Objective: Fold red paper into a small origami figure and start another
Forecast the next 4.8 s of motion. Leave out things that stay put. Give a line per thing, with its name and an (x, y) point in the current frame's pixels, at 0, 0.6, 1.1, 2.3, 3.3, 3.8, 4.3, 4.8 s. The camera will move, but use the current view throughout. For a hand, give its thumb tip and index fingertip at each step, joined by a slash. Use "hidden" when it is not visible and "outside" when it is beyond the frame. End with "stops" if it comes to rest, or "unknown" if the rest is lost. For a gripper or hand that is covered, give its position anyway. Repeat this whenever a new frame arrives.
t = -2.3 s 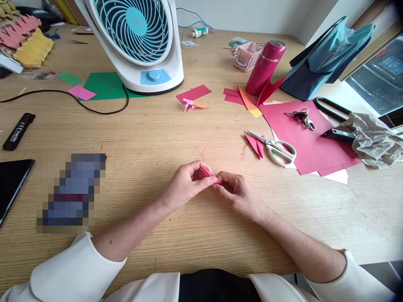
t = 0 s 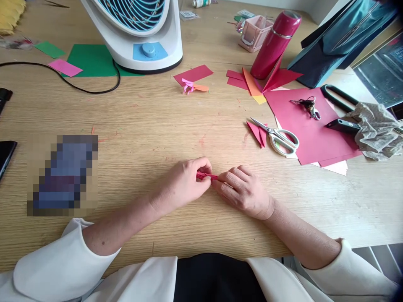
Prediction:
narrow folded red origami paper: (208, 176) (214, 181) stops
left hand: (205, 177)/(208, 179) (207, 181)/(209, 189) (209, 181)/(209, 187) (211, 180)/(211, 185) (208, 179)/(209, 186) (208, 180)/(208, 186) (207, 180)/(211, 183) (212, 177)/(211, 182)
right hand: (219, 185)/(215, 185) (221, 187)/(222, 192) (226, 186)/(226, 192) (224, 184)/(226, 189) (224, 183)/(227, 188) (227, 186)/(224, 187) (227, 194)/(216, 187) (230, 194)/(219, 189)

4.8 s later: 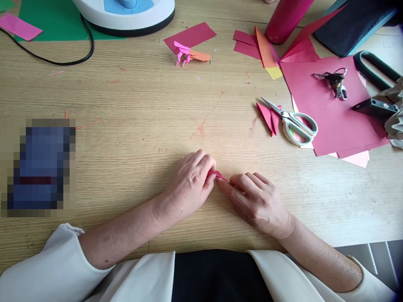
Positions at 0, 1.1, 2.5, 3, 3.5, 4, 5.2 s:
narrow folded red origami paper: (217, 174) (215, 174) (215, 174) (211, 174) (210, 176) (215, 177) (219, 160)
left hand: (212, 172)/(211, 178) (212, 174)/(213, 177) (201, 174)/(212, 177) (202, 171)/(212, 173) (205, 177)/(209, 178) (206, 173)/(206, 181) (219, 162)/(216, 164)
right hand: (232, 190)/(220, 184) (233, 190)/(220, 181) (231, 188)/(213, 181) (227, 187)/(213, 179) (221, 178)/(217, 180) (224, 178)/(219, 180) (225, 177)/(225, 180)

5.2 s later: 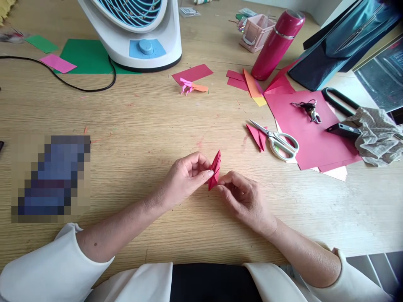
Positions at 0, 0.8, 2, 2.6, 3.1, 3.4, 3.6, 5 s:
narrow folded red origami paper: (215, 170) (215, 187) (211, 182) (210, 183) (208, 184) (208, 184) (207, 184) (205, 183)
left hand: (215, 172)/(212, 173) (211, 185)/(213, 190) (204, 188)/(205, 190) (202, 189)/(202, 194) (201, 186)/(202, 191) (203, 186)/(202, 193) (200, 186)/(201, 192) (194, 183)/(198, 188)
right hand: (221, 187)/(220, 189) (219, 198)/(216, 198) (218, 190)/(214, 189) (215, 190)/(214, 194) (215, 188)/(214, 193) (212, 188)/(212, 190) (212, 188)/(212, 190) (214, 186)/(209, 187)

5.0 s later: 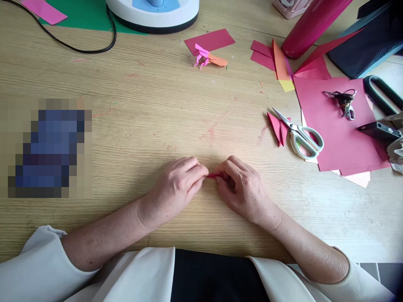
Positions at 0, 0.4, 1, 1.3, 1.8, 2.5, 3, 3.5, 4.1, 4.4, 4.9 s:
left hand: (202, 174)/(205, 180) (203, 174)/(206, 179) (198, 173)/(205, 179) (197, 182)/(207, 179) (196, 184)/(208, 177) (193, 186)/(207, 177) (200, 192)/(211, 179) (201, 193)/(214, 178) (207, 193)/(214, 179) stops
right hand: (224, 179)/(217, 180) (222, 178)/(218, 180) (221, 176)/(215, 176) (222, 176)/(215, 178) (222, 176)/(215, 178) (221, 177)/(217, 180) (223, 178)/(217, 179) (231, 179)/(226, 180) stops

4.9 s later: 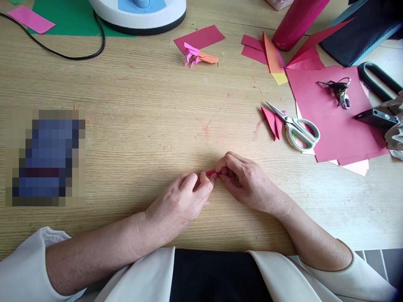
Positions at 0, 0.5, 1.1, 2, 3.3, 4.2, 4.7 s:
narrow folded red origami paper: (212, 173) (217, 174) (217, 172) (240, 163) (228, 153) (198, 106) (204, 76)
white-handled scissors: (294, 128) (294, 128) (294, 128) (294, 128) (294, 128) (292, 125) (250, 175)
left hand: (205, 192)/(211, 177) (204, 196)/(210, 176) (206, 198)/(213, 177) (235, 175)/(226, 172) (238, 164)/(228, 163) (216, 94)/(205, 107) (227, 73)/(212, 88)
right hand: (227, 176)/(221, 177) (227, 176)/(221, 177) (228, 174)/(225, 174) (239, 169)/(241, 168) (226, 167)/(230, 175) (302, 133)/(301, 129) (241, 182)/(228, 177)

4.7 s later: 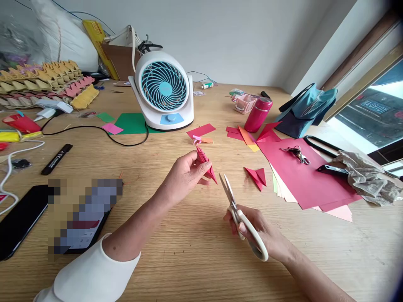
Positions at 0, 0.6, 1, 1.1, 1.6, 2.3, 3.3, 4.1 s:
narrow folded red origami paper: (207, 164) (211, 171) (211, 171) (211, 171) (211, 171) (211, 172) (209, 170) (212, 175)
left hand: (216, 164)/(210, 168) (219, 168)/(213, 172) (219, 170)/(213, 173) (219, 170)/(213, 173) (218, 170)/(212, 174) (217, 171)/(212, 175) (218, 170)/(213, 174) (222, 174)/(216, 178)
right hand: (234, 224)/(228, 225) (232, 228)/(232, 235) (232, 228)/(232, 235) (232, 228)/(233, 235) (231, 228)/(232, 235) (231, 227)/(234, 236) (230, 226)/(239, 238) (230, 225)/(237, 236)

